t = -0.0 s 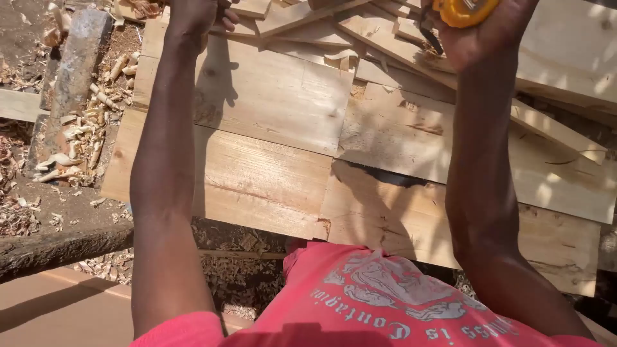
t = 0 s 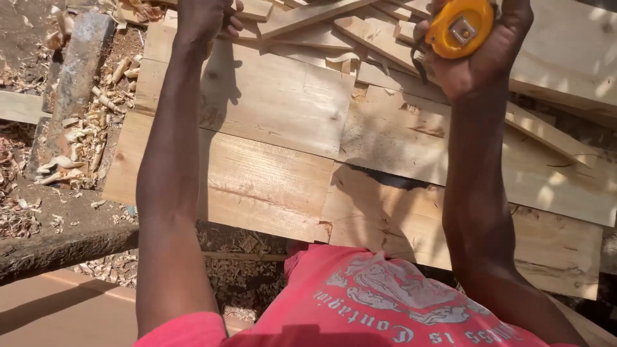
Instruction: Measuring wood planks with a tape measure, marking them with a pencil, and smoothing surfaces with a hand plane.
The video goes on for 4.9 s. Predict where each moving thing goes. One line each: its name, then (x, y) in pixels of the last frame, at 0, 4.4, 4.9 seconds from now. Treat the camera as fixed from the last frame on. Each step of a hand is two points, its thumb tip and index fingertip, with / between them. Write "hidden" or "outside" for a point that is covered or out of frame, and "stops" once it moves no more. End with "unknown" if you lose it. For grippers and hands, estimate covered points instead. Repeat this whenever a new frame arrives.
left hand: (225, 2)/(232, 1) (318, 246)/(321, 230) (317, 244)/(325, 232)

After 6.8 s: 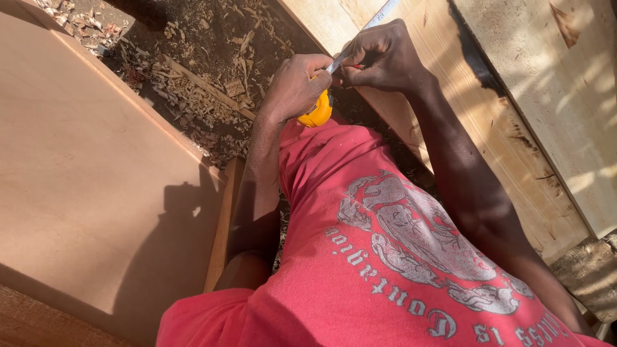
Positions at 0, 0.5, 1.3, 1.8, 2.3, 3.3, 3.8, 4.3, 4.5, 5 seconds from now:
red pencil: (356, 67) (357, 64) (362, 67) (463, 112) (485, 136) (481, 135) (482, 140) stops
left hand: (323, 76)/(320, 85) (323, 78)/(317, 86) (323, 77)/(317, 86) (332, 77)/(342, 72) (337, 75)/(345, 73) (336, 73)/(342, 74) (337, 77)/(341, 79) (336, 81)/(339, 80) (333, 77)/(334, 77) (339, 74)/(334, 83)
right hand: (335, 67)/(340, 71) (338, 64)/(341, 72) (347, 67)/(353, 71) (442, 105)/(457, 105) (472, 123)/(479, 123) (472, 125)/(479, 128) (476, 130)/(478, 134) stops

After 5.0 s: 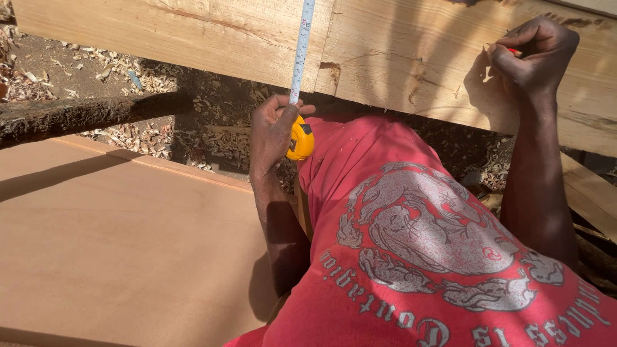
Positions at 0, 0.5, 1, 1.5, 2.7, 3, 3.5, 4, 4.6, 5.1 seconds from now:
red pencil: (512, 51) (512, 50) (514, 49) (508, 51) (528, 46) (533, 46) (545, 40) (560, 34) (523, 54) (530, 52)
right hand: (495, 43)/(502, 45) (495, 43)/(501, 45) (499, 41)/(503, 46) (497, 43)/(501, 51) (511, 38)/(520, 41) (513, 40)/(524, 41) (544, 32)/(554, 39) (541, 25)/(549, 27) (512, 46)/(516, 54) (511, 42)/(519, 49)

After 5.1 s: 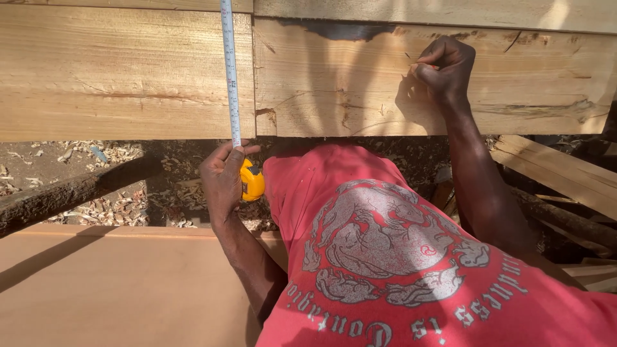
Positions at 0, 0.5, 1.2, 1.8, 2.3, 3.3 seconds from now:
yellow tape measure: (251, 182) (244, 180) (241, 186) (230, 177) (215, 144) (207, 122)
red pencil: (430, 67) (427, 66) (423, 65) (410, 62) (420, 24) (446, 104)
left hand: (239, 148)/(249, 142) (233, 146)/(242, 137) (231, 152)/(243, 145) (219, 143)/(229, 142) (204, 123)/(214, 120) (197, 81)/(212, 88)
right hand: (414, 62)/(421, 67) (419, 64)/(422, 60) (417, 66)/(419, 66) (404, 61)/(405, 62) (405, 36)/(398, 24) (418, 113)/(402, 126)

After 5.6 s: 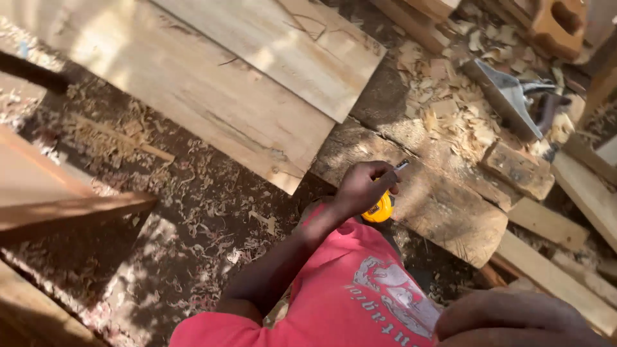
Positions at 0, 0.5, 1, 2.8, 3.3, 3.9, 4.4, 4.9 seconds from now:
yellow tape measure: (379, 207) (367, 265) (312, 287) outside outside outside outside outside
left hand: (396, 173)/(398, 185) (345, 236)/(354, 234) (298, 250)/(312, 256) outside outside outside outside outside

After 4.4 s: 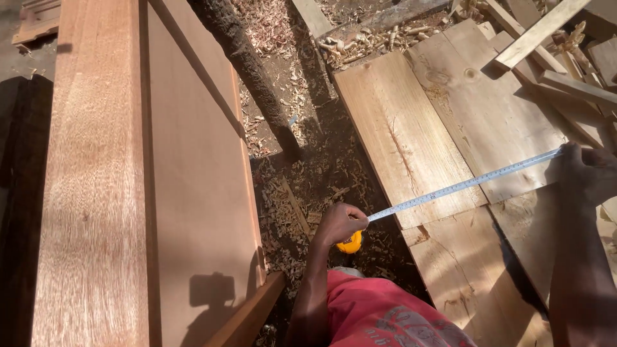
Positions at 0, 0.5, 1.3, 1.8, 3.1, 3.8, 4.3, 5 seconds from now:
yellow tape measure: (349, 242) (365, 236) stops
left hand: (365, 222)/(367, 224) (383, 217)/(383, 220) (383, 217)/(382, 224) (385, 212)/(385, 220) (385, 216)/(385, 223) (390, 215)/(391, 217) (390, 215)/(388, 218) (385, 217)/(388, 220)
right hand: (572, 147)/(559, 157) (571, 150)/(554, 169) (570, 145)/(556, 153) (572, 142)/(559, 149) (568, 145)/(557, 150) (477, 232)/(490, 227) (447, 254)/(475, 240) (449, 253)/(473, 243)

